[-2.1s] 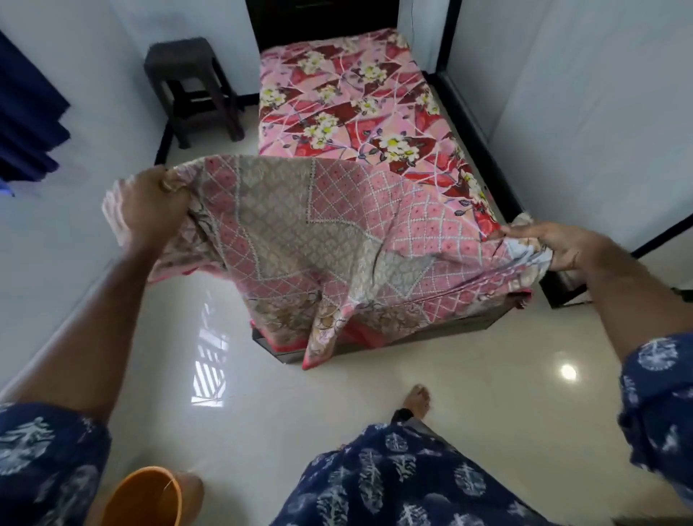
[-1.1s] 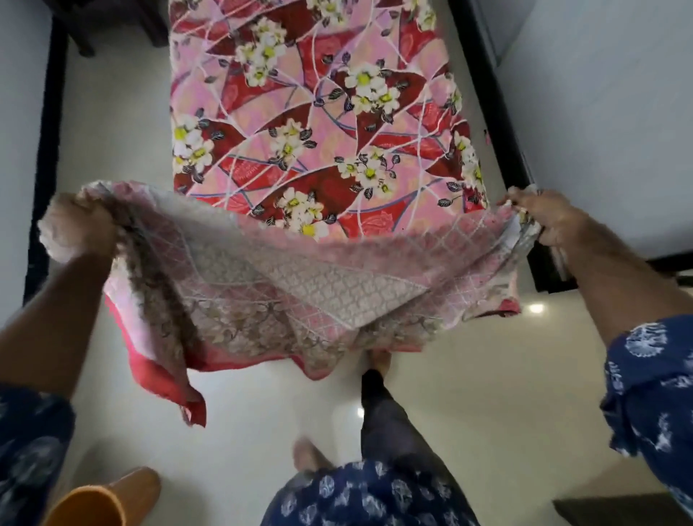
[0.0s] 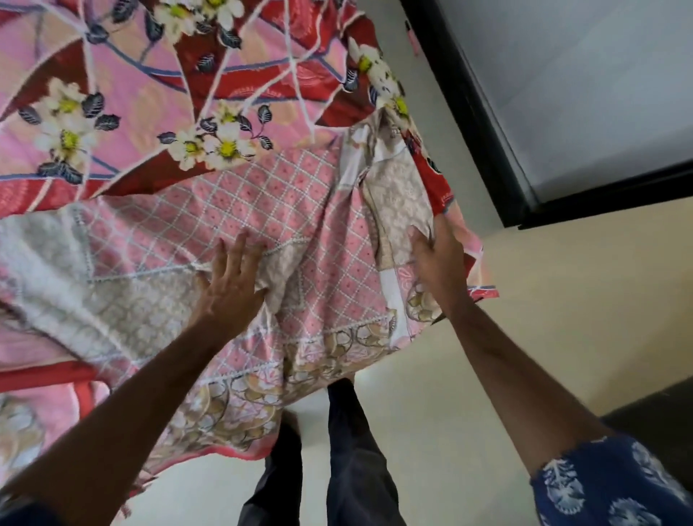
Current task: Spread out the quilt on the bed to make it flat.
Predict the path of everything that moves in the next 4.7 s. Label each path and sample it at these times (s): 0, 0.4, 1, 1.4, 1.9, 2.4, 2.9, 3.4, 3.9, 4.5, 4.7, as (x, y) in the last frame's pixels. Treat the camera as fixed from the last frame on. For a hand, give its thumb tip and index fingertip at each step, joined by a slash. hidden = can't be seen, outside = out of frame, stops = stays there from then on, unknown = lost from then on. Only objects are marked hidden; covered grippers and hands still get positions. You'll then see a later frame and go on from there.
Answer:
pink and beige patterned quilt: (184, 293) (237, 265) (259, 259) (266, 264) (266, 282) (250, 499) outside hidden hidden hidden hidden
left hand: (270, 288)/(258, 241) (318, 261)/(304, 220) (319, 306)/(313, 265) (333, 306)/(314, 270) (331, 336)/(327, 304) outside unknown
right hand: (411, 232)/(418, 225) (507, 175)/(515, 176) (454, 244)/(470, 238) (458, 288)/(475, 278) (438, 391)/(454, 396) outside/(469, 496) unknown

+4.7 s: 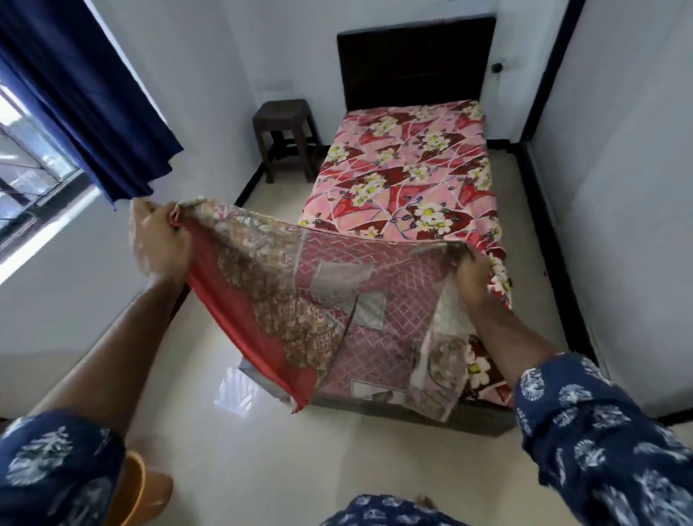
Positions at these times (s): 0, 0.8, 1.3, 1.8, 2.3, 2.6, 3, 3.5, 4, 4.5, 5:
pink and beige patterned quilt: (336, 304) (175, 270) (197, 315) (308, 254) (382, 274) (383, 278) (378, 279) (398, 279) (433, 261) (425, 274) (433, 275)
left hand: (177, 220)/(186, 218) outside outside (186, 141)/(130, 99) (317, 249)/(312, 229) (370, 305)/(370, 293) (399, 327)/(397, 316) (429, 347)/(405, 331) (449, 336)/(444, 352) (459, 354)/(448, 348) (461, 350)/(448, 341)
right hand: (456, 254)/(446, 254) outside (426, 100)/outside (458, 123)/(469, 59) (433, 279)/(424, 260) (470, 339)/(467, 329) (485, 323)/(481, 312) (475, 302)/(471, 290) (579, 225)/(577, 229) (539, 296)/(538, 301) (533, 312)/(527, 314)

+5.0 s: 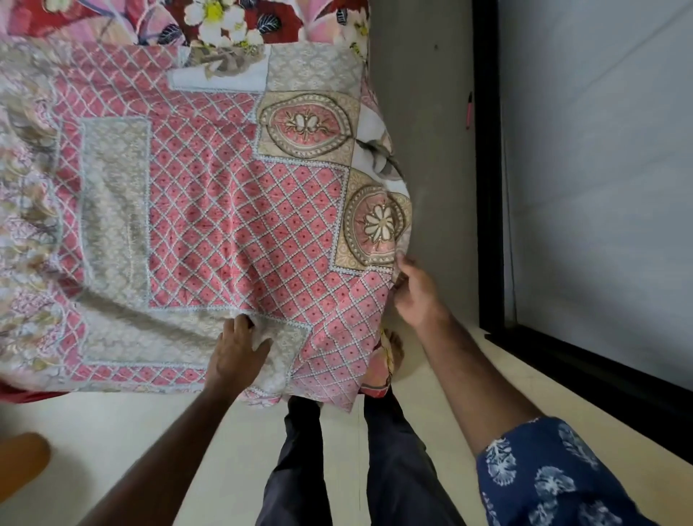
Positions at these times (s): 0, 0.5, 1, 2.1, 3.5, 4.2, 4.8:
pink and beige patterned quilt: (195, 217) (200, 221) (191, 252) outside outside (58, 210) (23, 196)
left hand: (269, 344)/(249, 331) (264, 347)/(249, 332) (259, 379)/(246, 377) outside outside outside outside
right hand: (391, 256)/(384, 258) (438, 283)/(429, 289) (435, 359)/(451, 358) outside outside outside outside

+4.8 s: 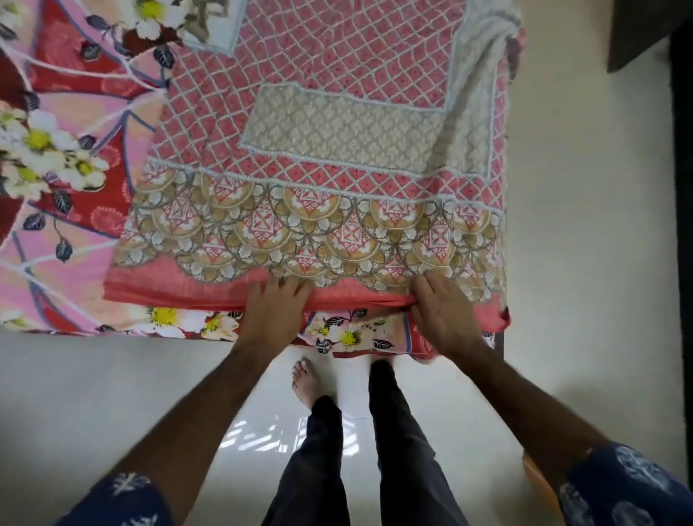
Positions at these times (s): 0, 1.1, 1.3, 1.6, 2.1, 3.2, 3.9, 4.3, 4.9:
pink and beige patterned quilt: (336, 130) (426, 180) (418, 181) (401, 171) (391, 187) (358, 179) (400, 154) (401, 126) (426, 76)
left hand: (297, 312)/(306, 280) (329, 392)/(364, 369) (328, 390)/(361, 365) (339, 394)/(342, 377) (277, 337)/(261, 334) (304, 326)/(313, 299) (448, 265)/(414, 241) (470, 224)/(437, 201) (507, 56)/(474, 43)
right hand: (413, 298)/(415, 293) (550, 417)/(528, 394) (544, 411)/(526, 394) (501, 394)/(478, 371) (397, 353)/(386, 344) (438, 321)/(433, 287) (562, 244)/(538, 213) (567, 145)/(541, 124) outside

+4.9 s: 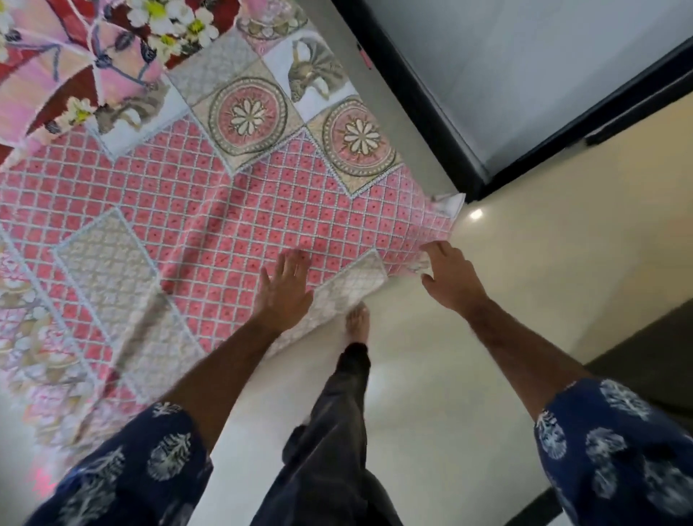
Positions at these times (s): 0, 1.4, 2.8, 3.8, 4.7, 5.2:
pink and beige patterned quilt: (200, 233) (245, 202) (205, 174) (212, 175) (231, 215) (225, 233)
left hand: (313, 288)/(306, 253) (399, 265)/(390, 232) (334, 178)/(286, 181) (332, 205)/(340, 217) (320, 264)/(324, 277) (307, 259)/(311, 291)
right hand: (427, 277)/(426, 248) (495, 250)/(466, 243) (297, 31)/(301, 19) (303, 25)/(313, 21) (360, 199)/(319, 192) (224, 120)/(205, 90)

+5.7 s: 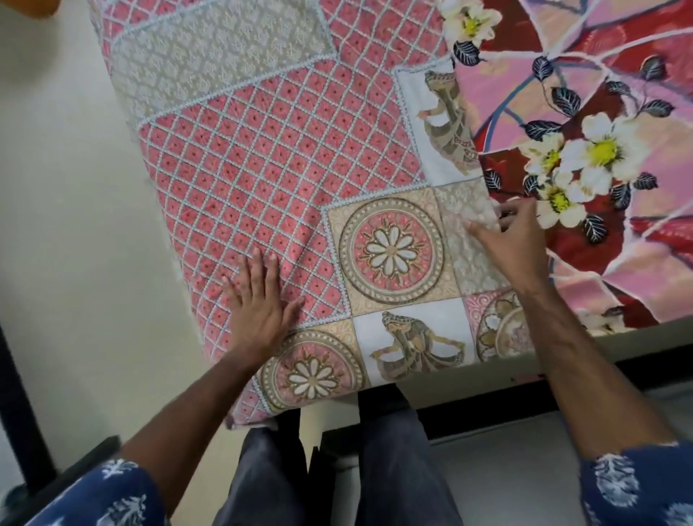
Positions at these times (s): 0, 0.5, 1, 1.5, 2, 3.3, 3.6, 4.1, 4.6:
pink and beige patterned quilt: (292, 174) (293, 169) (295, 176) (303, 168) (304, 154) (297, 121) (297, 112) (300, 110) (292, 115)
left hand: (301, 296)/(271, 258) (315, 317)/(299, 269) (335, 342)/(329, 290) (358, 330)/(362, 284) (406, 188)/(399, 141) (335, 50)/(321, 1) (335, 51)/(321, 3) stops
right hand: (464, 222)/(499, 212) (485, 221)/(502, 244) (508, 336)/(517, 340) (535, 328)/(548, 314) (455, 135)/(470, 127) outside outside outside outside

